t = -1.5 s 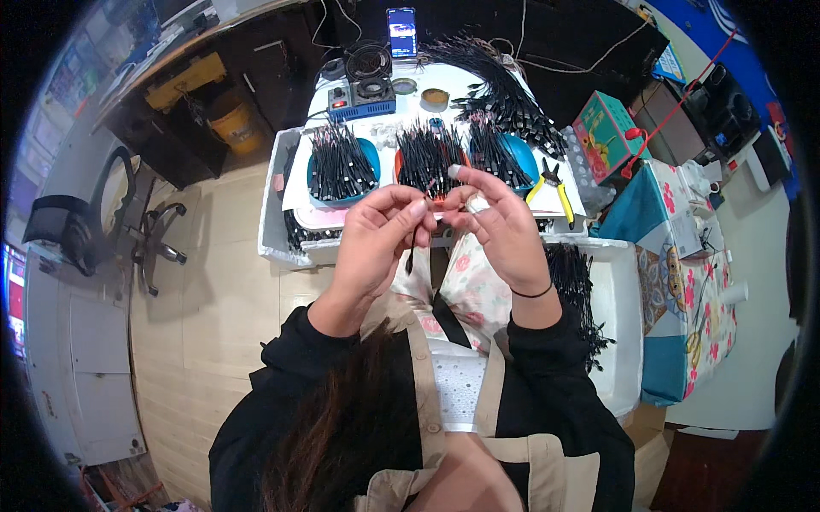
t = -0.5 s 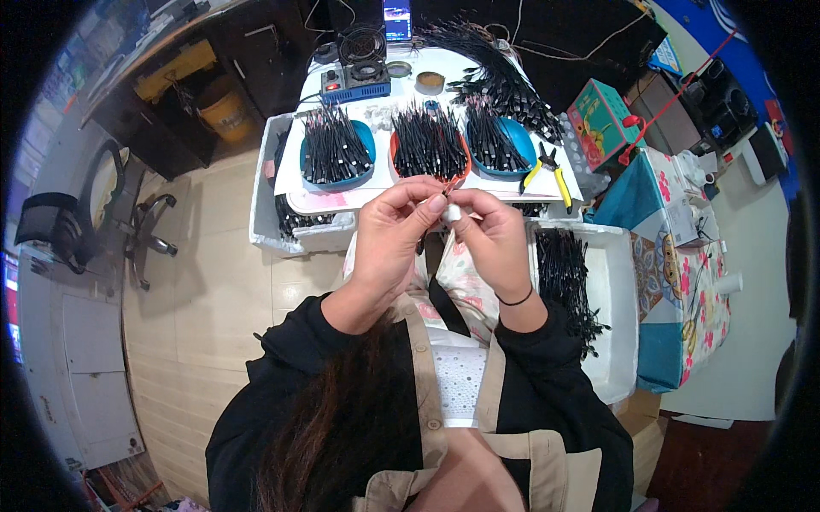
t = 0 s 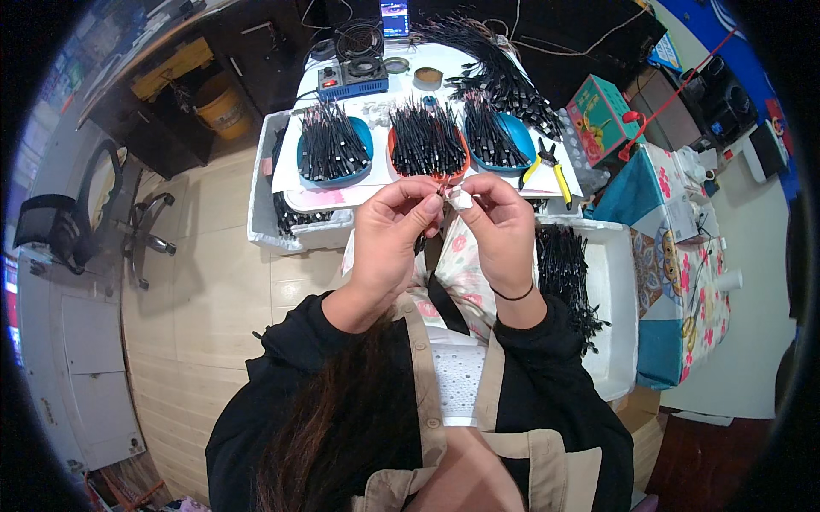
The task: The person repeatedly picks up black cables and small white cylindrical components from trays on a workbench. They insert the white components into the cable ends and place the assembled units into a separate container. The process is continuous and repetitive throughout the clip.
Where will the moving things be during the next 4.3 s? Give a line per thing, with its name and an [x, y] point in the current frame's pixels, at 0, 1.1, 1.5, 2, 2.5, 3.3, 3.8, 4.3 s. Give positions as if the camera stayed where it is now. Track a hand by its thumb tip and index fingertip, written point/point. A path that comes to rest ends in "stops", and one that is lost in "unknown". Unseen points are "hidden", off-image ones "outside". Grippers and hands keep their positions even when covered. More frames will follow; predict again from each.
bunch of short black cables: [423, 238] [437, 248] [446, 223] [426, 206] [417, 196] [429, 224] [434, 232] [437, 240]
left hand: [436, 200]/[439, 194] [445, 220]/[458, 214] [443, 220]/[452, 216] [434, 194]/[444, 194] [415, 162]/[425, 157] [434, 181]/[445, 173] [441, 197]/[444, 184] [442, 207]/[453, 213]
right hand: [456, 198]/[455, 189] [466, 203]/[457, 192] [472, 196]/[456, 179] [510, 138]/[514, 137] [487, 141]/[494, 138] [441, 220]/[450, 210] [458, 191]/[460, 185] [463, 202]/[453, 187]

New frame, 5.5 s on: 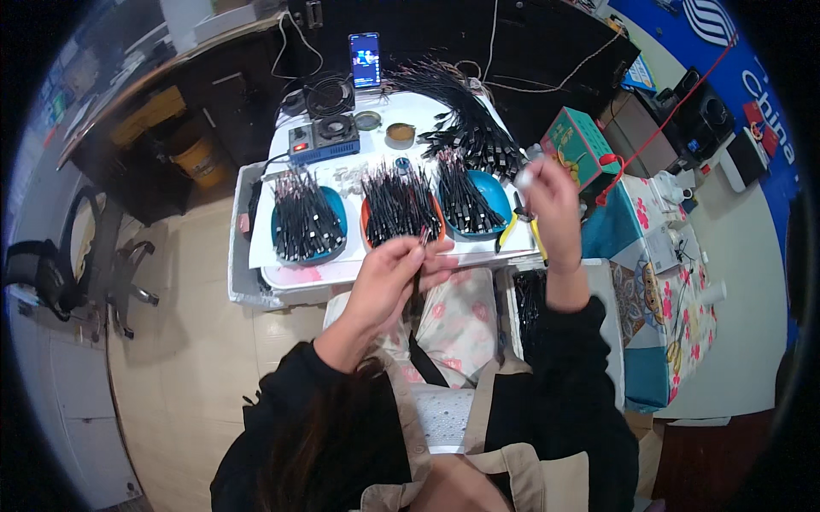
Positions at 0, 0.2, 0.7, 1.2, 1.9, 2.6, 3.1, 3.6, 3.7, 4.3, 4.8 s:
bunch of short black cables: [418, 279] [417, 247] [418, 334] [433, 322] [426, 351] [425, 359] [425, 356] [449, 326] [449, 327] [412, 365] [420, 367]
long black USB cable: [519, 166] [429, 310] [436, 286] hidden hidden hidden hidden hidden hidden hidden hidden
left hand: [414, 247]/[426, 252] [408, 192]/[424, 201] [426, 317]/[435, 327] [436, 301]/[438, 289] [436, 310]/[448, 313] [444, 321]/[456, 320] [443, 322]/[455, 320] [446, 327]/[458, 322] [446, 328]/[458, 324] [425, 319]/[441, 324] [434, 335]/[447, 334]
right hand: [523, 166]/[526, 172] [441, 334]/[445, 328] [469, 265]/[457, 248] [457, 302]/[464, 292] [463, 315]/[468, 299] [483, 317]/[462, 282] [477, 317]/[460, 296] [468, 313]/[456, 300] [467, 315]/[454, 302] [475, 310]/[463, 291] [459, 345]/[455, 322]

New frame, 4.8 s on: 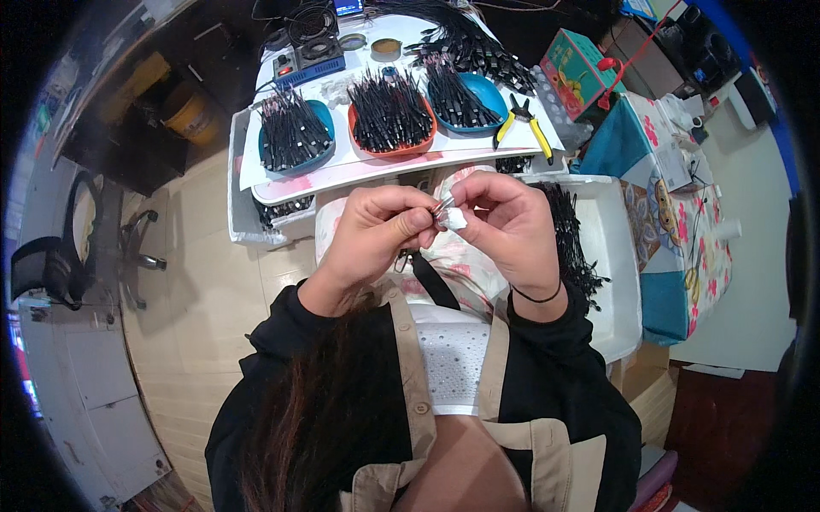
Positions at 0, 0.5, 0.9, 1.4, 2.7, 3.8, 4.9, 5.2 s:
bunch of short black cables: [410, 251] [413, 245] [424, 238] [423, 237] [440, 232] [438, 224] [424, 247] [437, 248]
left hand: [423, 214]/[439, 214] [425, 215]/[434, 219] [435, 222]/[446, 215] [437, 224]/[444, 222] [437, 234]/[445, 237] [429, 231]/[429, 220] [417, 248]/[430, 243] [425, 256]/[436, 244]
right hand: [451, 220]/[445, 196] [465, 216]/[458, 197] [463, 216]/[460, 201] [477, 214]/[469, 194] [473, 238]/[469, 220] [459, 226]/[454, 212] [453, 249]/[447, 228] [452, 244]/[447, 242]

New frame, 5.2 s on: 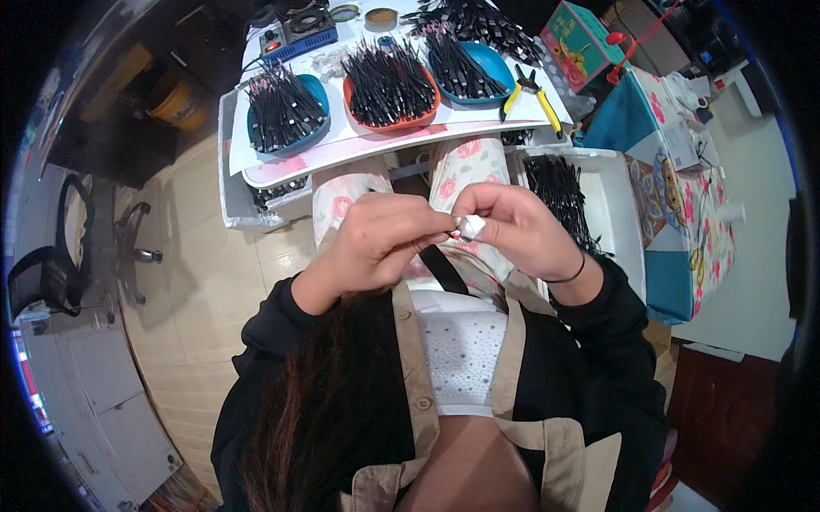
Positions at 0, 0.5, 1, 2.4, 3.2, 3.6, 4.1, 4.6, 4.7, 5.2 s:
bunch of short black cables: [448, 232] [445, 234] [432, 242] [414, 101] [331, 66] [317, 68] [313, 69] [293, 71] [292, 81] [293, 89]
left hand: [436, 239]/[448, 227] [437, 237]/[447, 228] [431, 240]/[446, 237] [406, 105]/[412, 76] [376, 26]/[379, 23] [371, 23]/[374, 21] [373, 26]/[374, 24] [310, 21]/[311, 18] [297, 29]/[298, 25] [288, 33]/[288, 32]
right hand: [465, 227]/[459, 224] [478, 234]/[472, 217] [473, 230]/[469, 210] [452, 105]/[456, 89] [447, 187]/[454, 183] [446, 187]/[456, 186] [445, 188]/[453, 185] [448, 181]/[453, 178] stops

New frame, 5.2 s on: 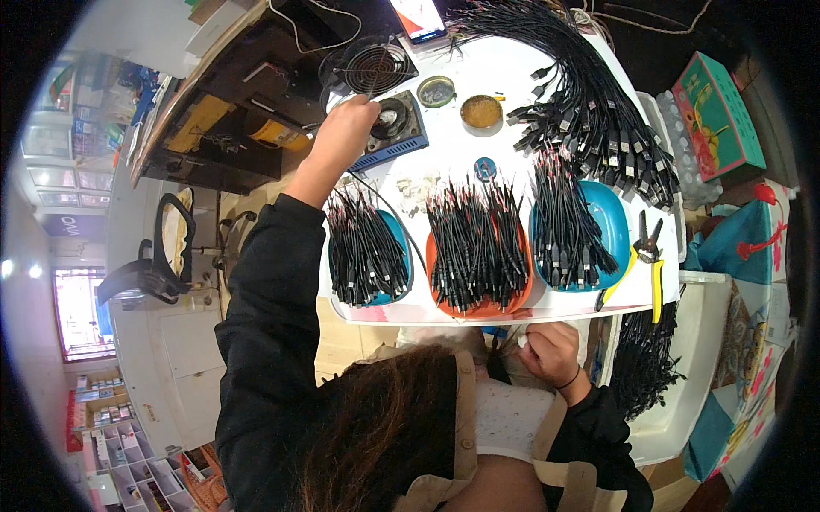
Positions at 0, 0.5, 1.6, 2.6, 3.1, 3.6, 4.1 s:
bunch of short black cables: [381, 197] [389, 214] [701, 328] hidden hidden hidden hidden
bunch of short black cables: hidden hidden hidden [351, 243] [406, 310] [440, 347] [431, 397]
left hand: [368, 121]/[369, 119] [369, 117]/[364, 111] [463, 339]/[471, 316] [340, 225]/[340, 227] [402, 270]/[420, 270] [432, 326]/[455, 317] [439, 369]/[461, 368]
right hand: [528, 340]/[533, 339] [530, 336]/[534, 336] [686, 351]/[691, 345] [511, 239]/[525, 239] [508, 256]/[516, 252] [474, 360]/[482, 353] [474, 368]/[474, 352]

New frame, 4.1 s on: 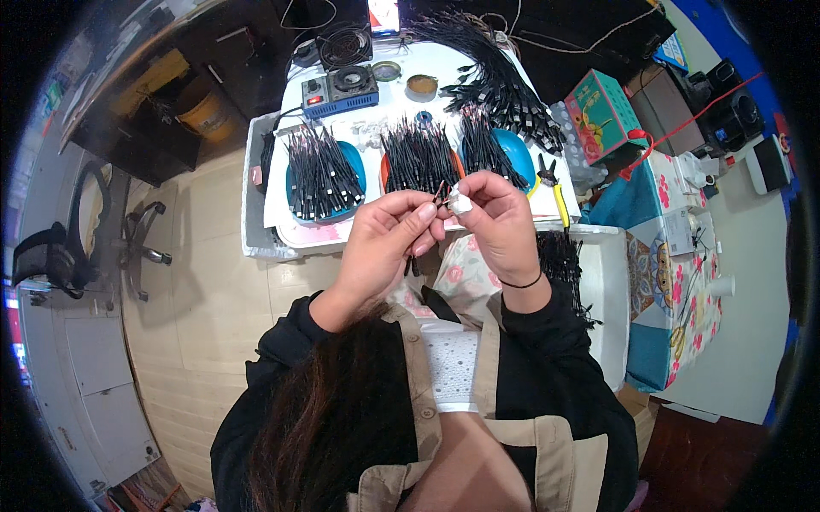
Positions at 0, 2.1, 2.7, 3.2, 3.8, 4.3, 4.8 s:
bunch of short black cables: [418, 251] [448, 218] [444, 235] [446, 226] [444, 222] [435, 219] [416, 205]
left hand: [428, 208]/[443, 210] [460, 184]/[471, 179] [459, 195]/[471, 185] [452, 199]/[463, 195] [446, 202]/[458, 203] [439, 214]/[445, 223] [421, 195]/[431, 202]
right hand: [456, 204]/[453, 193] [458, 208]/[467, 210] [465, 213]/[466, 205] [472, 192]/[471, 187] [467, 190]/[458, 182] [464, 175]/[455, 171] [518, 70]/[521, 70]

